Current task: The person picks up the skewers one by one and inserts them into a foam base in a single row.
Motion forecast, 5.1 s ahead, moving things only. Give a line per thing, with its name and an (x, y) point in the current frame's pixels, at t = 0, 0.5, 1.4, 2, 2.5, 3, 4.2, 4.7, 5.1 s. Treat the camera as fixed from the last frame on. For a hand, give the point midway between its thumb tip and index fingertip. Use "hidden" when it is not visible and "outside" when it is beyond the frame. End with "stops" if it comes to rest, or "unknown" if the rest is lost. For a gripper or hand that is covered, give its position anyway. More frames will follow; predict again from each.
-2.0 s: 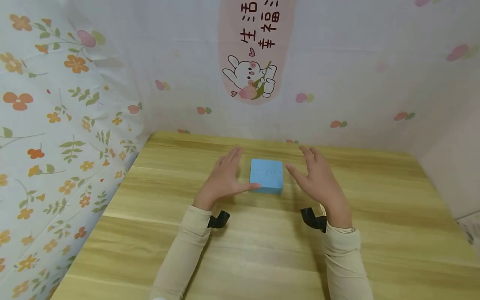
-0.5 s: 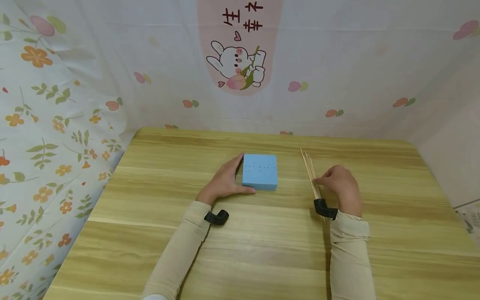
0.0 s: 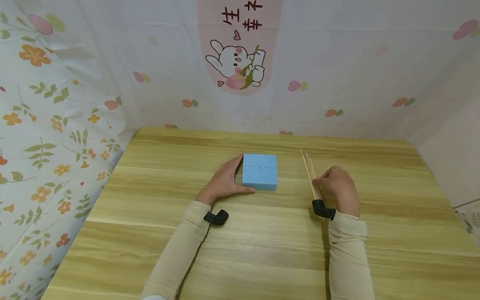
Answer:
thin bamboo skewer: (314, 183) (316, 183) (317, 182) (313, 145) (261, 136) (252, 142) (248, 142) stops
right hand: (320, 185) (321, 185) (325, 183) (311, 150) (258, 141) (250, 147) (247, 150) (287, 148) (324, 180)

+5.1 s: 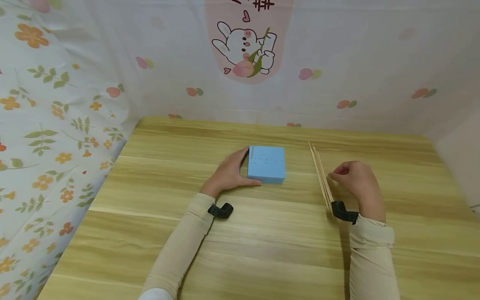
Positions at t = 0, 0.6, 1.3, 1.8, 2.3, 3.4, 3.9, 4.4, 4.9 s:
thin bamboo skewer: (325, 178) (324, 174) (327, 162) (297, 124) (265, 134) (260, 135) stops
right hand: (334, 176) (329, 180) (330, 167) (293, 133) (263, 139) (259, 144) (259, 143) (259, 142) (263, 141)

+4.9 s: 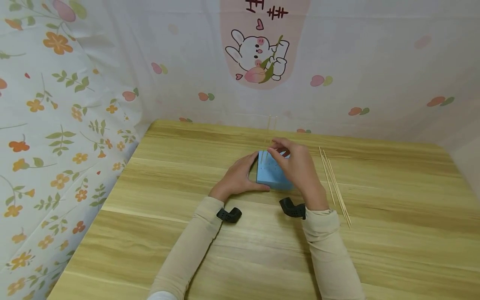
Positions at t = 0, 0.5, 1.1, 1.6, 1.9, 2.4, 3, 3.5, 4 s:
thin bamboo skewer: hidden hidden (337, 186) (336, 185) (337, 184) (338, 174) (298, 140) (289, 135) (278, 140)
right hand: (273, 146) (316, 165) (339, 186) (341, 188) (343, 188) (342, 174) (300, 139) (288, 136) (279, 140)

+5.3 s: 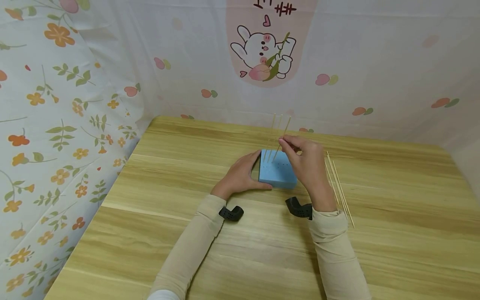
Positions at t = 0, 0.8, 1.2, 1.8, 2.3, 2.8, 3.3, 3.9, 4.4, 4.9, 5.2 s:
right hand: (282, 140) (280, 143) (280, 143) (280, 143) (280, 143) (285, 143) (332, 166) (343, 188) (346, 190) stops

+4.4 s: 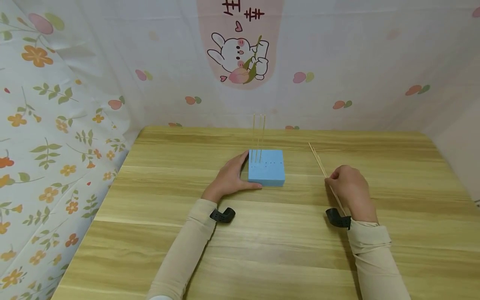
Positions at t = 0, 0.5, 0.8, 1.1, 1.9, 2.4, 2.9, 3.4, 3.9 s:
thin bamboo skewer: (328, 179) (329, 178) (329, 178) (331, 176) (302, 131) (275, 134) (272, 135) (271, 137) (270, 139)
right hand: (332, 182) (332, 184) (333, 184) (336, 180) (300, 135) (277, 139) (273, 141) (271, 143) (270, 146)

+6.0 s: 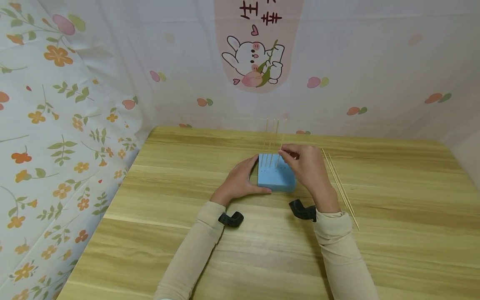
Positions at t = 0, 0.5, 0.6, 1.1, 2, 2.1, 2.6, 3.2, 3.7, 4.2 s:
thin bamboo skewer: hidden hidden hidden hidden (341, 185) (340, 184) (342, 185) (346, 179) (337, 150) (302, 130)
right hand: (282, 151) (283, 153) (285, 157) (330, 181) (347, 191) (347, 191) (348, 191) (353, 186) (339, 155) (297, 141)

